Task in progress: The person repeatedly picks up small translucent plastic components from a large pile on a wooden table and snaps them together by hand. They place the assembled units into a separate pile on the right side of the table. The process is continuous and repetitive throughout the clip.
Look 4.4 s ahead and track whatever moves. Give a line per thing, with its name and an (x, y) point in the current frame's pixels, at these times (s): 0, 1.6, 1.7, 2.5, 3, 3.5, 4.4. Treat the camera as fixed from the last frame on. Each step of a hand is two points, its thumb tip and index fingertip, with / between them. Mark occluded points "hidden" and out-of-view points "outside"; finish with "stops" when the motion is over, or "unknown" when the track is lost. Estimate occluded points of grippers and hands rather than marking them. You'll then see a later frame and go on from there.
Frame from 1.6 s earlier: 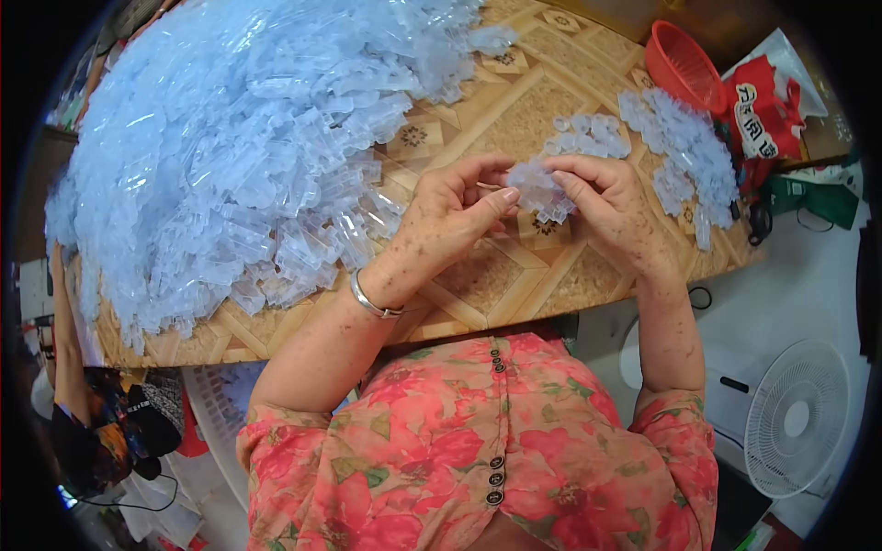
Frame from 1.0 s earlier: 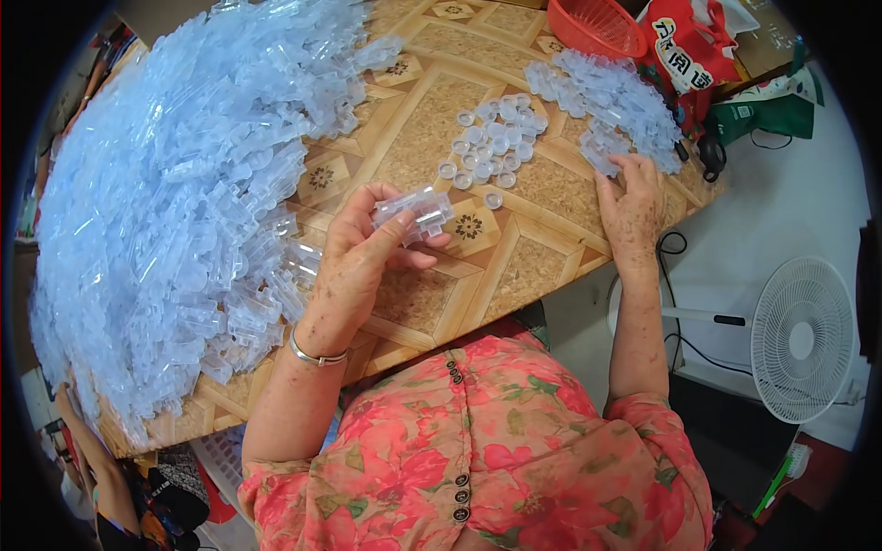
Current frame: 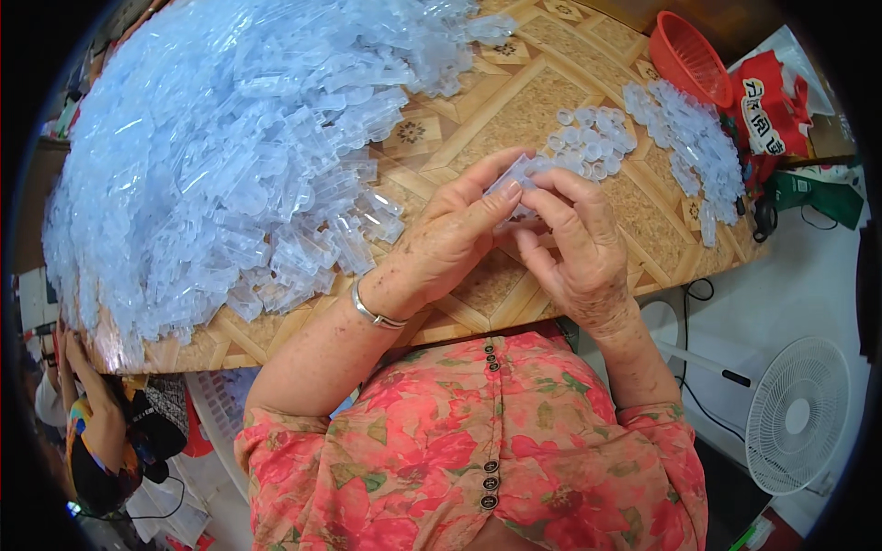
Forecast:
translucent plastic shell half: (511, 185) (499, 164) (501, 166) (616, 183) (678, 157) hidden hidden
translucent plastic shell half: (531, 209) (676, 174) (676, 175) (680, 174) hidden hidden hidden
translucent plastic shell half: (488, 29) (488, 29) (488, 29) (488, 29) (488, 29) (492, 33) (508, 188)
left hand: (515, 186)/(529, 151) (505, 180)/(501, 142) (505, 180)/(500, 142) (537, 237)/(540, 215) (529, 226)/(533, 211) (527, 204)/(531, 196) (513, 187)/(508, 153)
right hand: (528, 229)/(529, 198) (690, 187)/(690, 174) (688, 188)/(691, 174) (606, 208)/(634, 168) (657, 153)/(673, 127) (505, 55)/(505, 35) (541, 221)/(541, 169)

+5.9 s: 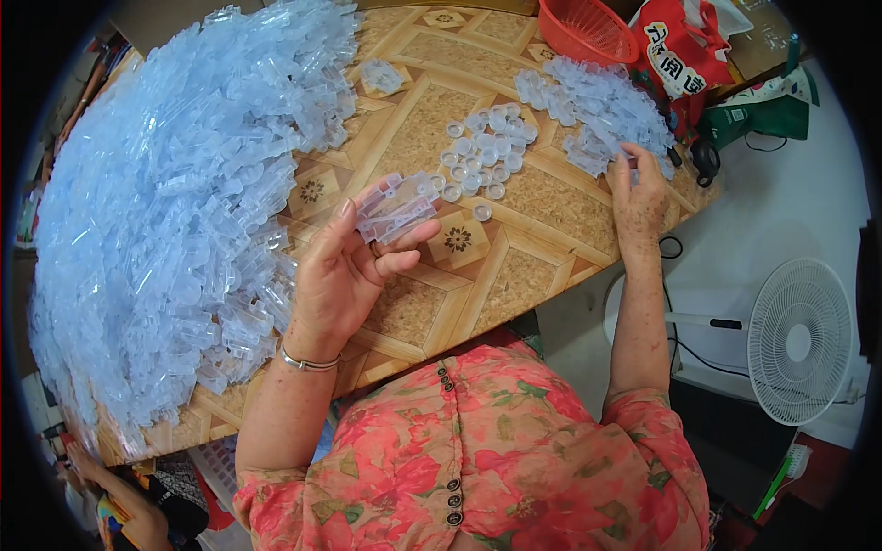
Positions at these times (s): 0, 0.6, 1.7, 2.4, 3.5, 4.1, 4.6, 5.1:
translucent plastic shell half: (397, 208) (398, 209) (408, 231) (408, 226) (431, 239) (434, 254) stops
translucent plastic shell half with round socket: (593, 152) (550, 208) (476, 220) (400, 233) (419, 240) (429, 251) (422, 252) (421, 254)
small round clear plastic cap: (481, 212) (481, 212) (481, 212) (481, 212) (481, 212) (481, 212) (481, 212) (511, 239)
left hand: (334, 194)/(394, 180) (353, 199)/(401, 170) (404, 234)/(430, 176) (417, 243)/(431, 176) (446, 266)/(448, 205) (426, 261)/(431, 231) (425, 266)/(423, 224) (424, 268)/(417, 228)
right hand: (620, 158)/(625, 147) (573, 188)/(568, 195) (481, 259)/(499, 165) (431, 269)/(441, 174) (434, 261)/(441, 183) (458, 261)/(453, 220) (493, 220)/(491, 195) (519, 250)/(513, 230)

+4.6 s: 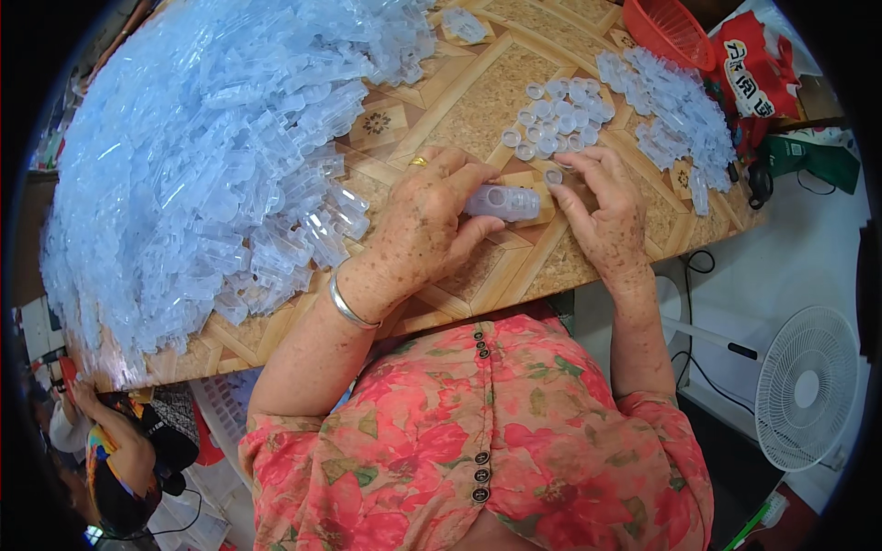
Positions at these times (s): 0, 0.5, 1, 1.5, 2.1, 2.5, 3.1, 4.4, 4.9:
small round clear plastic cap: (553, 176) (576, 212) hidden hidden hidden hidden hidden hidden hidden
translucent plastic shell half: (464, 25) (464, 25) (464, 25) (464, 25) (464, 25) (464, 25) (464, 25) (464, 25) (476, 67)
left hand: (486, 220)/(493, 177) (484, 222)/(486, 179) (489, 224)/(491, 186) (494, 223)/(495, 191) (505, 210)/(513, 185) (500, 210)/(514, 194) (500, 211)/(506, 175) (434, 41)/(472, 8) (458, 77)/(459, 46)
right hand: (560, 188)/(563, 163) (579, 225)/(576, 203) (540, 217)/(545, 187) (513, 214)/(517, 188) (522, 203)/(527, 190) (503, 201)/(509, 201) (505, 203)/(508, 197) (530, 222)/(524, 216) (529, 225)/(520, 218)

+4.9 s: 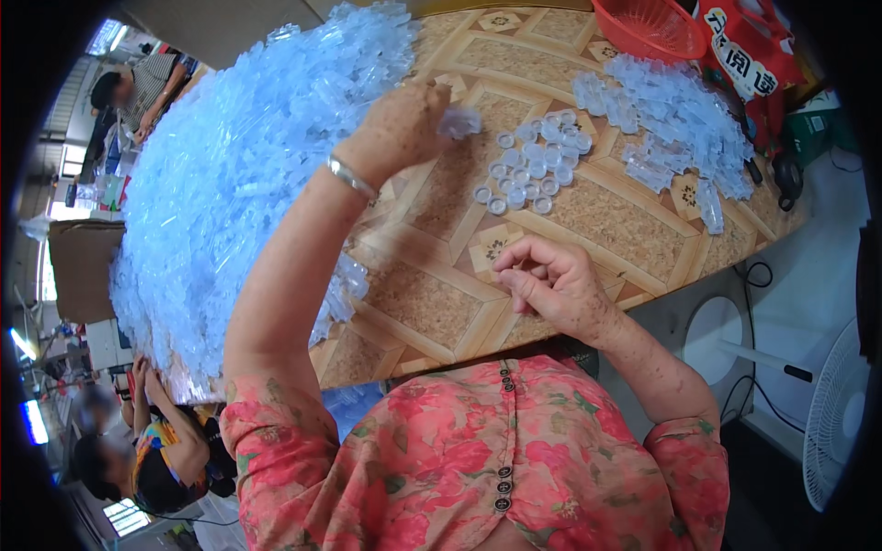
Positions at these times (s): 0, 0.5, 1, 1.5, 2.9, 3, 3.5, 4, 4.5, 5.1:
translucent plastic shell half: (459, 123) (485, 252) (495, 231) (499, 246) hidden hidden hidden hidden hidden hidden
translucent plastic shell half: hidden hidden hidden hidden (391, 111) (395, 109) (476, 199) (464, 215) (598, 114) hidden
left hand: (442, 137)/(437, 107) (478, 279)/(473, 226) (478, 251)/(491, 207) (478, 261)/(493, 230) (476, 236)/(477, 215) (476, 235)/(478, 213) (461, 234)/(469, 204) (450, 225)/(456, 197) (450, 233)/(461, 208) (467, 237)/(474, 214)
right hand: (504, 276)/(498, 269) (513, 251)/(515, 227) (507, 282)/(506, 252) (518, 262)/(521, 229) (374, 129)/(385, 95) (384, 128)/(395, 98) (486, 193)/(467, 177) (463, 201)/(451, 181) (612, 122)/(607, 106) (540, 96)/(535, 72)

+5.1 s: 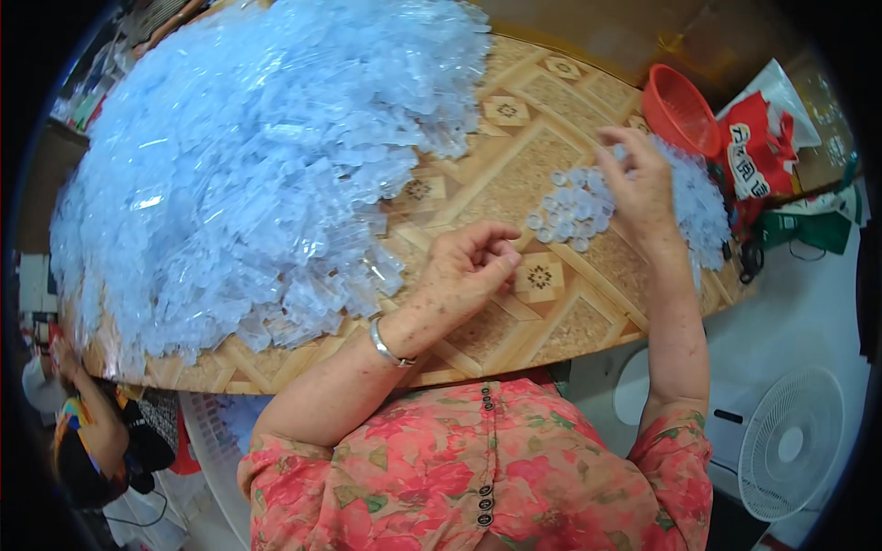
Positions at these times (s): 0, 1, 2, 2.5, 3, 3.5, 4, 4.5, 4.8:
translucent plastic shell half: hidden (519, 188) (495, 231) (491, 228) (529, 248) (521, 264) (559, 266) (670, 220) hidden
translucent plastic shell half: hidden hidden (676, 205) (542, 289) (547, 294) stops
left hand: (512, 256)/(517, 236) (501, 231)/(499, 200) (498, 228)/(500, 216) (462, 197)/(509, 207) (510, 240)/(534, 237) (511, 238)/(526, 228) (516, 249)/(522, 232) (504, 234)/(509, 219) (497, 227)/(504, 215)
right hand: (601, 152)/(602, 131) (535, 201)/(526, 202) (670, 192)/(679, 188) (563, 288)/(556, 284) (574, 276)/(578, 238) (534, 309)/(545, 243) (559, 283)/(590, 225) (643, 220)/(680, 197) (533, 309)/(555, 261)

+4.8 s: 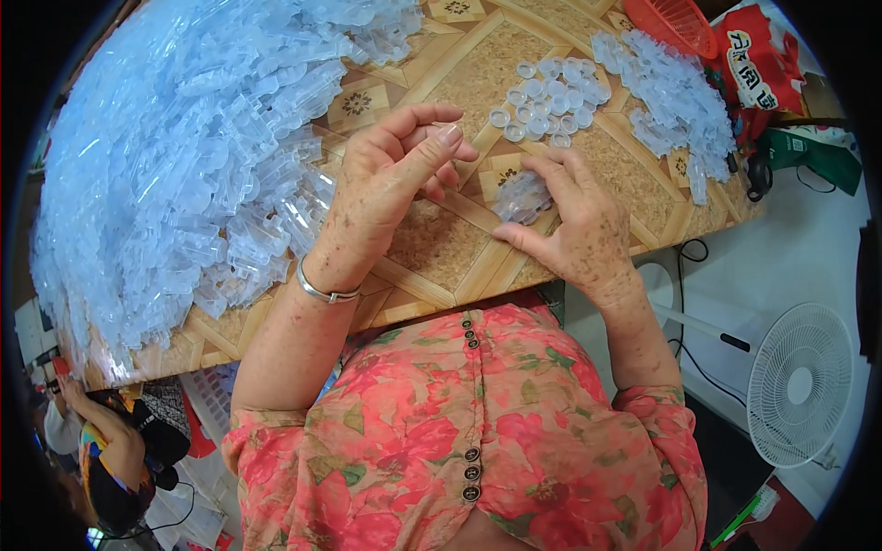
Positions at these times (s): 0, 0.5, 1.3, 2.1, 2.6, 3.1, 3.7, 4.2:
translucent plastic shell half: (522, 197) (601, 169) (697, 111) hidden hidden hidden hidden hidden
translucent plastic shell half: hidden hidden hidden (382, 16) (425, 49) (492, 135) (497, 140) (490, 158)
translucent plastic shell half: hidden hidden hidden hidden (382, 58) (410, 78) stops
left hand: (448, 125)/(460, 114) (452, 131)/(459, 115) (453, 141)/(455, 120) (478, 147)/(479, 126) (472, 135)/(468, 107) (447, 119)/(477, 120) (477, 156)/(489, 135) (481, 159)/(495, 147)
right hand: (511, 222)/(532, 164) (643, 155)/(621, 150) (673, 128)/(699, 92) (381, 33)/outside (450, 46)/(436, 42) (516, 157)/(505, 124) (522, 153)/(525, 110) (523, 148)/(517, 114)

